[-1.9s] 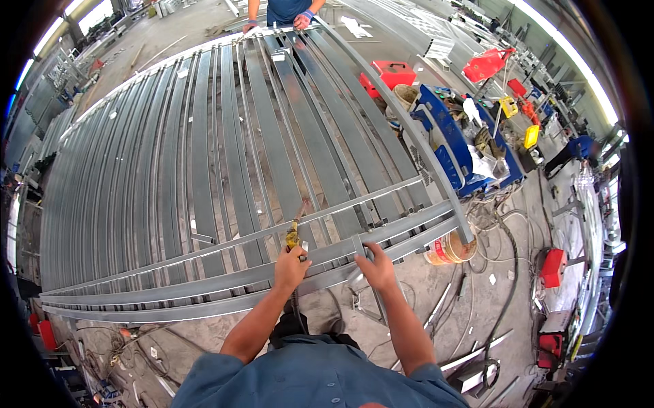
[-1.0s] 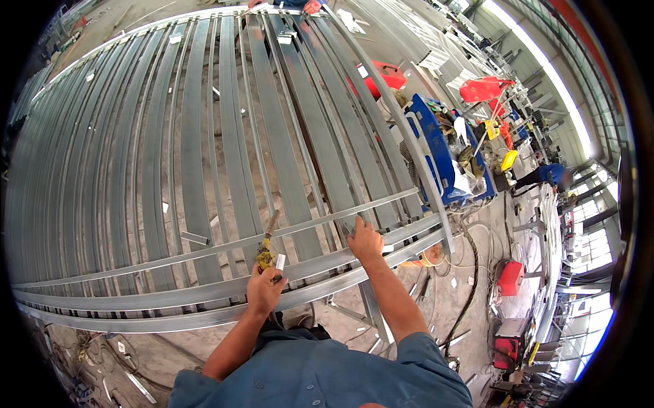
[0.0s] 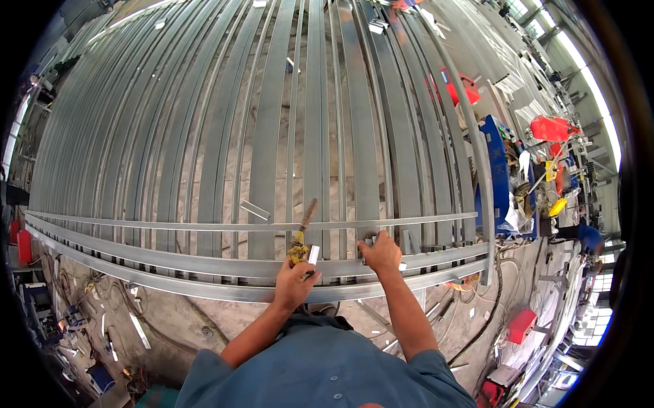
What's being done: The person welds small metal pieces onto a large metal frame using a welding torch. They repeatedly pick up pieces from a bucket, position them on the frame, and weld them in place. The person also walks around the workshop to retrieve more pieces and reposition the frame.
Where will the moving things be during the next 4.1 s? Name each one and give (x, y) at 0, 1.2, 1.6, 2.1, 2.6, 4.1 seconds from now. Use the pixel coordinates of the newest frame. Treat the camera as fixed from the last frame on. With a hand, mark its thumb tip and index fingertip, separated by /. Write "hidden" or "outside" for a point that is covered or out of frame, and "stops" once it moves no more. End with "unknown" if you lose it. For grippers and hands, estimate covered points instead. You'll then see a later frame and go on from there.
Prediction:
welding torch with yellow-taped handle: (298, 248) (302, 224) (301, 233) (300, 301) (301, 394) (104, 327)
short shiny metal tube piece: (314, 255) (311, 255) (311, 260) (329, 289) (308, 284) (253, 211)
left hand: (317, 275)/(311, 268) (316, 275)/(308, 268) (315, 279)/(308, 272) (330, 313)/(326, 307) (312, 310)/(310, 306) (137, 321)/(132, 315)
right hand: (358, 241)/(378, 236) (366, 242)/(377, 244) (369, 239)/(381, 239) (352, 255)/(335, 261) (309, 287)/(305, 281) (254, 213)/(259, 204)

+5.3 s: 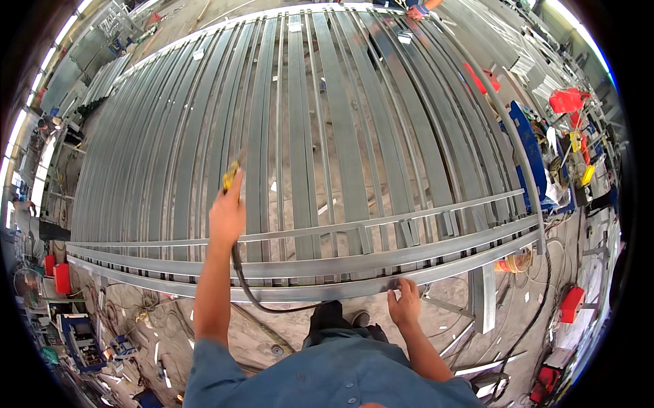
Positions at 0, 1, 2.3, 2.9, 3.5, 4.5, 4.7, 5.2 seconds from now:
welding torch with yellow-taped handle: (231, 178) (267, 217) (269, 228) stops
handful of short metal tube pieces: hidden hidden hidden (539, 244) (486, 257) (487, 263) (495, 264) (534, 251)
left hand: (239, 202)/(242, 172) (261, 216)/(249, 193) (528, 314)/(529, 304) (513, 290)/(510, 281) (502, 288)/(495, 282) (503, 283)/(497, 280) (503, 285)/(497, 283) (536, 265)/(523, 258)
right hand: (390, 292)/(399, 278) (400, 324)/(410, 310) unknown

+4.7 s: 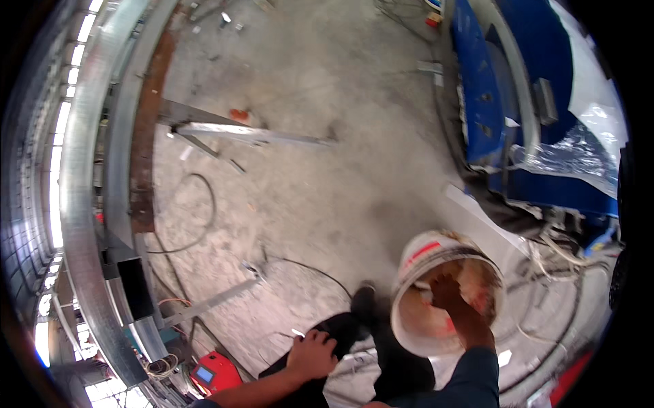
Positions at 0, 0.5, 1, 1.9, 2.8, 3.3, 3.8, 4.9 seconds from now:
handful of short metal tube pieces: (429, 289) (426, 370) outside (98, 345) (71, 270) (66, 257) (70, 227) (72, 229)
left hand: (334, 357)/(331, 342) outside/(370, 356) outside (119, 358)/(124, 356) (93, 191)/(97, 186) (93, 193)/(96, 188) (67, 228)/(70, 220) (85, 196)/(84, 189)
right hand: (431, 302)/(433, 285) (418, 395)/(438, 360) outside (91, 341)/(97, 336) (68, 266)/(76, 251) (64, 255)/(73, 243) (67, 228)/(74, 215) (68, 228)/(75, 215)

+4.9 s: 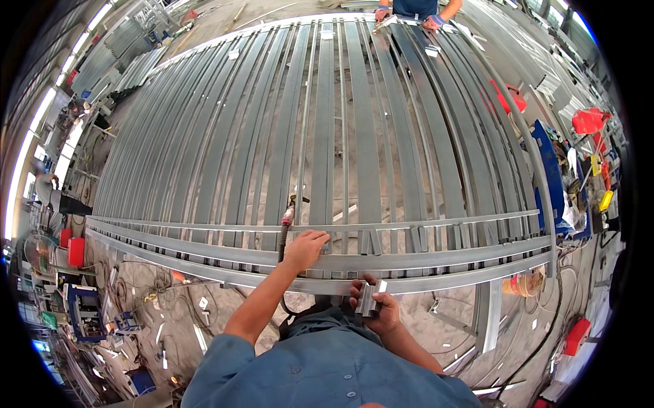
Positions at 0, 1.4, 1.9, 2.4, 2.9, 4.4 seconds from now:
handful of short metal tube pieces: (369, 298) (293, 308) (261, 288) (242, 240) hidden hidden
left hand: (319, 248)/(327, 236) (275, 248)/(278, 234) (255, 295)/(259, 280) (240, 242)/(241, 240) (229, 309)/(228, 301) unknown
right hand: (375, 296)/(366, 276) (286, 306)/(296, 286) (264, 284)/(274, 268) (248, 296)/(255, 280) (258, 316)/(258, 304) outside

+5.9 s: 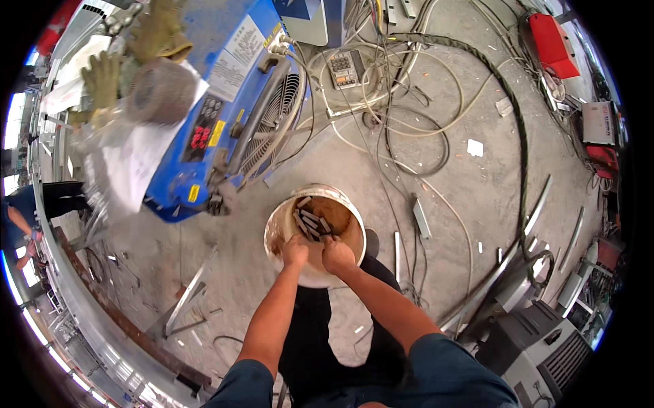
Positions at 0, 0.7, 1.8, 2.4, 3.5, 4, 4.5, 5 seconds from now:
large handful of short square metal tubes: (312, 221) (316, 227) hidden hidden outside outside outside outside
left hand: (304, 246)/(301, 236) (324, 233)/(317, 230) (329, 229)/(322, 230) (327, 258)/(320, 258) outside/(353, 395) outside outside outside
right hand: (325, 248)/(327, 237) (314, 200)/(319, 184) (308, 205)/(314, 188) (299, 227)/(304, 208) outside/(341, 395) outside outside outside

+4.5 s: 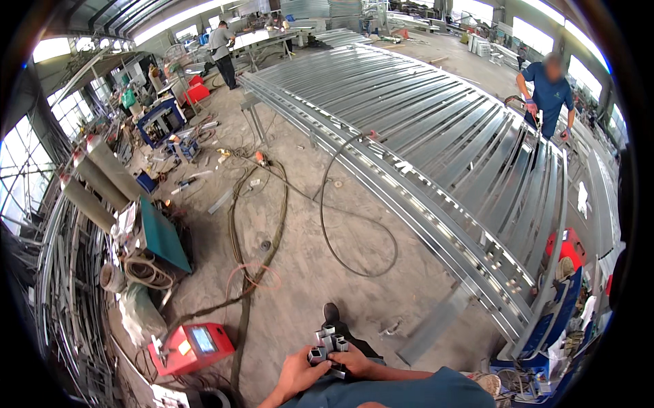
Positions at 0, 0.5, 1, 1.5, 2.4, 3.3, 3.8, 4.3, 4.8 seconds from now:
large handful of short square metal tubes: (327, 349) (281, 222) (275, 154) (302, 131) (319, 120) (319, 118) (310, 114) (301, 113) (299, 112)
left hand: (330, 362)/(316, 350) (240, 229)/(244, 225) (241, 144)/(241, 141) (328, 125)/(331, 121) (307, 116)/(312, 121) (322, 121)/(330, 120) (305, 110)/(312, 115) (305, 105)/(312, 101) (304, 107)/(312, 102)
right hand: (331, 356)/(322, 347) (279, 223)/(274, 222) (271, 154)/(270, 155) (295, 129)/(297, 133) (313, 118)/(324, 121) (309, 115)/(321, 119) (300, 113)/(311, 117) (293, 111)/(301, 115) (291, 109)/(299, 114)

